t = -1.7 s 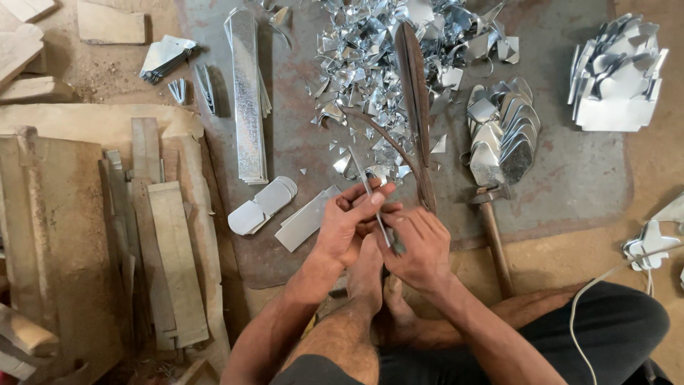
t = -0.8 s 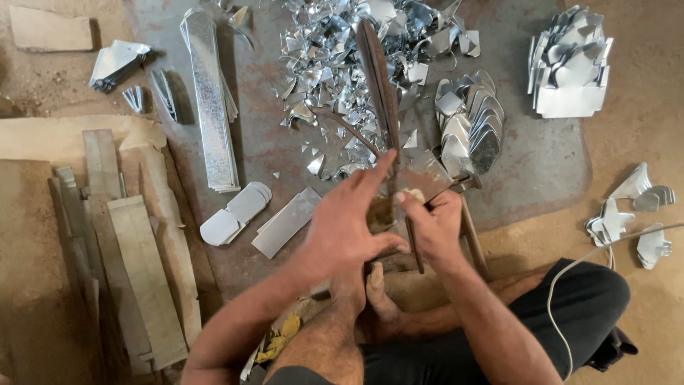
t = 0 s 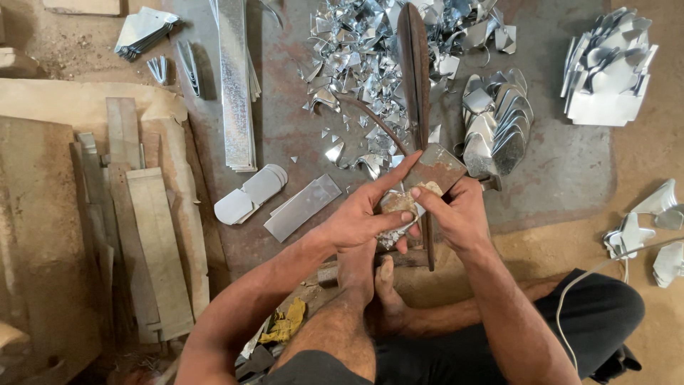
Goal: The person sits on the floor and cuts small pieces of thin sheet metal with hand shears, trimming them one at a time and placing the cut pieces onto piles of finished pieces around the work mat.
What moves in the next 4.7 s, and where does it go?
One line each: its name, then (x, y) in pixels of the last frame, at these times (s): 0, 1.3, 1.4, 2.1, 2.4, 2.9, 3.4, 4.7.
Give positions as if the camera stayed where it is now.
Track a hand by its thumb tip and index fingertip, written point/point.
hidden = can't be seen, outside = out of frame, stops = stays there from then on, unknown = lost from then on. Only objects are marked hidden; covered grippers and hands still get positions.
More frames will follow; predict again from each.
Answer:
rusty template plate with yellowed patch: (421, 192) (424, 176) (425, 175) (415, 183) (430, 204) (434, 202) (423, 186) (430, 67)
left hand: (413, 219)/(422, 155) (400, 201)/(415, 141) (400, 203)/(417, 142) (406, 206)/(408, 150) (415, 223)/(423, 165) (422, 224)/(429, 163) (416, 213)/(421, 151) (411, 92)/(430, 35)
right hand: (418, 188)/(419, 177) (408, 178)/(441, 126) (409, 177)/(443, 126) (422, 184)/(441, 131) (462, 204)/(438, 141) (468, 200)/(448, 138) (433, 181)/(434, 168) (416, 268)/(428, 241)

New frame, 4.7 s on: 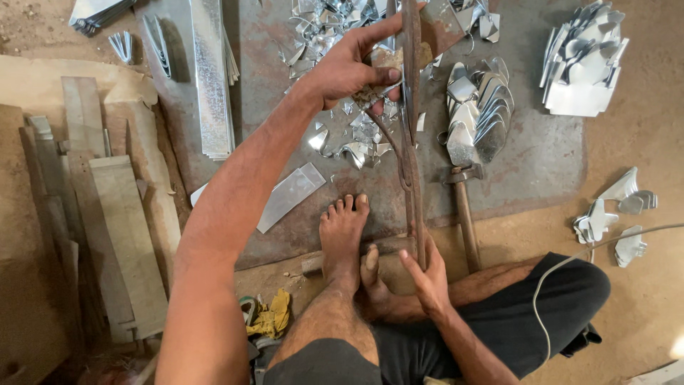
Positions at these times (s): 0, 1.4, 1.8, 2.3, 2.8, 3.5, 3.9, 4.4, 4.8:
rusty template plate with yellowed patch: (419, 51) (422, 64) (428, 224) (424, 193) outside (426, 68) (426, 72) (425, 64) (421, 55)
left hand: (399, 77)/(420, 18) (393, 91)/(407, 39) (397, 225)/(447, 192) (397, 193)/(404, 161) (336, 9)/(343, 18) (383, 58)/(373, 80) (380, 60)/(371, 85) (393, 54)/(381, 61) (393, 55)/(400, 35)
right hand: (401, 255)/(412, 228) (394, 261)/(401, 246) (429, 238)/(435, 211) (426, 197)/(425, 185) (395, 241)/(421, 207) (400, 268)/(399, 257) (402, 258)/(409, 233) (398, 255)/(415, 224) (405, 242)/(409, 222)

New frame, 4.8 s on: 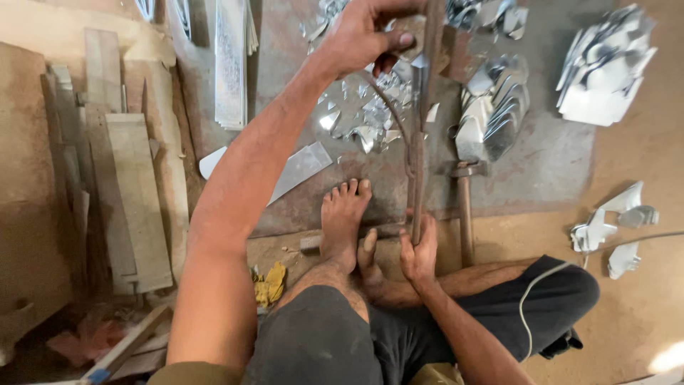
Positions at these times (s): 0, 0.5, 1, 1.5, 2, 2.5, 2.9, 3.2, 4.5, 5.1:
long iron hand shears: (422, 96) (422, 103) (422, 112) (421, 100) stops
rusty template plate with yellowed patch: (442, 45) (443, 64) (442, 71) (334, 1) (328, 171) (331, 166) (335, 163) (339, 159) (336, 167) (329, 158)
notched sheet metal blank: hidden hidden hidden hidden (327, 174) (334, 169) (338, 165) (341, 162) (339, 168) (340, 154)
left hand: (414, 41)/(423, 21) (411, 60)/(428, 31) (411, 66)/(428, 40) (332, 37)/(324, 9) (316, 191)/(318, 166) (329, 188)/(332, 161) (323, 181)/(330, 156) (324, 180)/(331, 157) (320, 183)/(333, 161) (310, 173)/(314, 158)
right hand: (403, 231)/(409, 212) (401, 238)/(394, 229) (401, 247)/(401, 242) (383, 225)/(404, 199) (328, 189)/(330, 186) (337, 179)/(340, 175) (336, 176)/(338, 174) (339, 174)/(340, 176) (339, 178)/(343, 176) (339, 174)/(339, 171)

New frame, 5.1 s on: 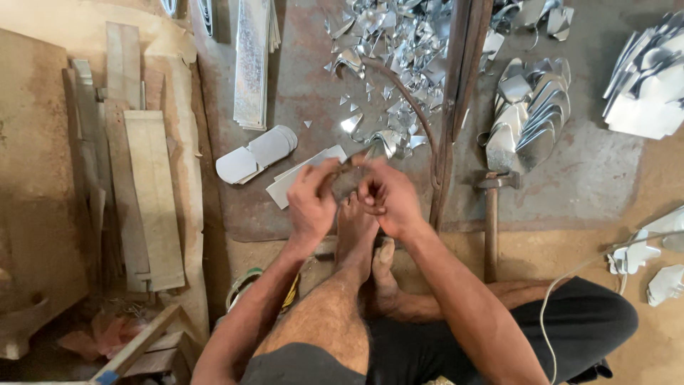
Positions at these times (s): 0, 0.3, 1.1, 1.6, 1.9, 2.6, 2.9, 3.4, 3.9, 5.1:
long iron hand shears: (454, 107) (454, 107) (454, 107) (454, 107) (454, 107) (454, 107) (454, 107) (454, 107) (454, 124) (454, 111)
rusty template plate with yellowed patch: (348, 164) (342, 176) (317, 169) stops
notched sheet metal blank: (360, 158) (357, 158) (346, 158) (389, 142) (401, 167) (396, 166) (388, 177) (390, 65) (415, 105) (415, 99)
left hand: (327, 177)/(332, 162) (329, 175)/(331, 158) (320, 176)/(328, 157) (360, 165)/(354, 139) (353, 171)/(379, 132) (386, 197)/(385, 128) (390, 196)/(386, 122) (399, 80)/(377, 6) (416, 117)/(409, 55) (416, 112)/(417, 45)
right hand: (357, 179)/(358, 175) (364, 188)/(364, 142) (361, 179)/(344, 134) (382, 147)/(391, 140) (399, 160)/(399, 148) (384, 168)/(391, 157) (390, 171)/(407, 136) (412, 223)/(457, 190) (413, 274)/(408, 264) (420, 261)/(430, 233)

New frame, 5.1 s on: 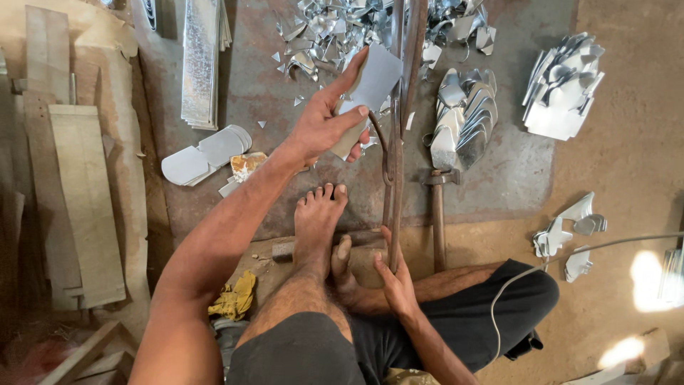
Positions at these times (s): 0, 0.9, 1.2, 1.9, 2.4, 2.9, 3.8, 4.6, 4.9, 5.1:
notched sheet metal blank: (366, 101) (361, 93) (361, 95) (353, 89) (362, 72) (365, 78) (366, 70) stops
left hand: (367, 112)/(365, 51) (363, 108)/(370, 42) (362, 109)/(369, 44) (350, 107)/(370, 40) (358, 97)/(341, 58) (344, 76)/(343, 74) (346, 55)/(347, 52) (347, 52)/(347, 48) (351, 49)/(350, 44) (352, 50)/(347, 48)
right hand: (376, 256)/(384, 229) (374, 249)/(385, 224) (377, 253)/(381, 230) (380, 257)/(369, 249) (381, 247)/(370, 241) (378, 251)/(381, 231) (378, 262)/(370, 248) (377, 249)/(375, 232) (376, 255)/(370, 242) (375, 252)/(369, 243)

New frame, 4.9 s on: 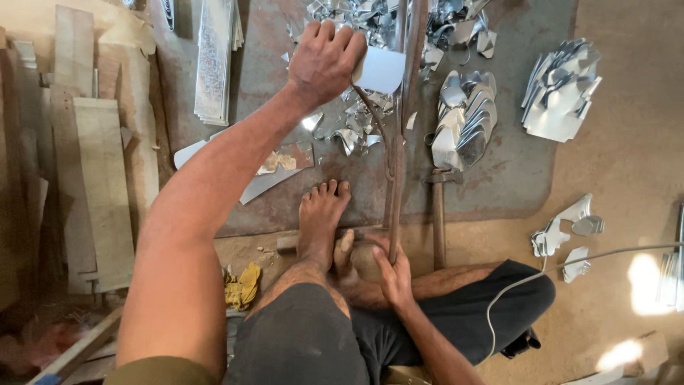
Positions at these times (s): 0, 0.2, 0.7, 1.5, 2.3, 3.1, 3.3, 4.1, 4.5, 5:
long iron hand shears: (403, 109) (402, 114) (398, 120) (390, 125) (399, 115) (399, 115) (399, 115) (399, 115) (393, 122) (400, 118)
notched sheet metal blank: (368, 67) (368, 70) (368, 71) (365, 70) (361, 199) (350, 174) (340, 154) (348, 138) (341, 73) (367, 98)
left hand: (356, 51)/(354, 46) (356, 52)/(351, 49) (363, 52)/(358, 48) (367, 41)/(362, 36) (363, 251)/(353, 231) (329, 153)/(334, 99) (328, 152)/(339, 133) (351, 147)/(331, 97) (343, 89)/(329, 23) (365, 114)/(365, 53)
right hand: (376, 250)/(370, 238) (375, 248)/(370, 239) (375, 248)/(375, 235) (374, 241)/(392, 217) (380, 189)/(383, 179) (362, 209)/(360, 214) (348, 192)/(345, 194) (362, 184)/(363, 174) (365, 243)/(386, 227) (375, 252)/(375, 240)

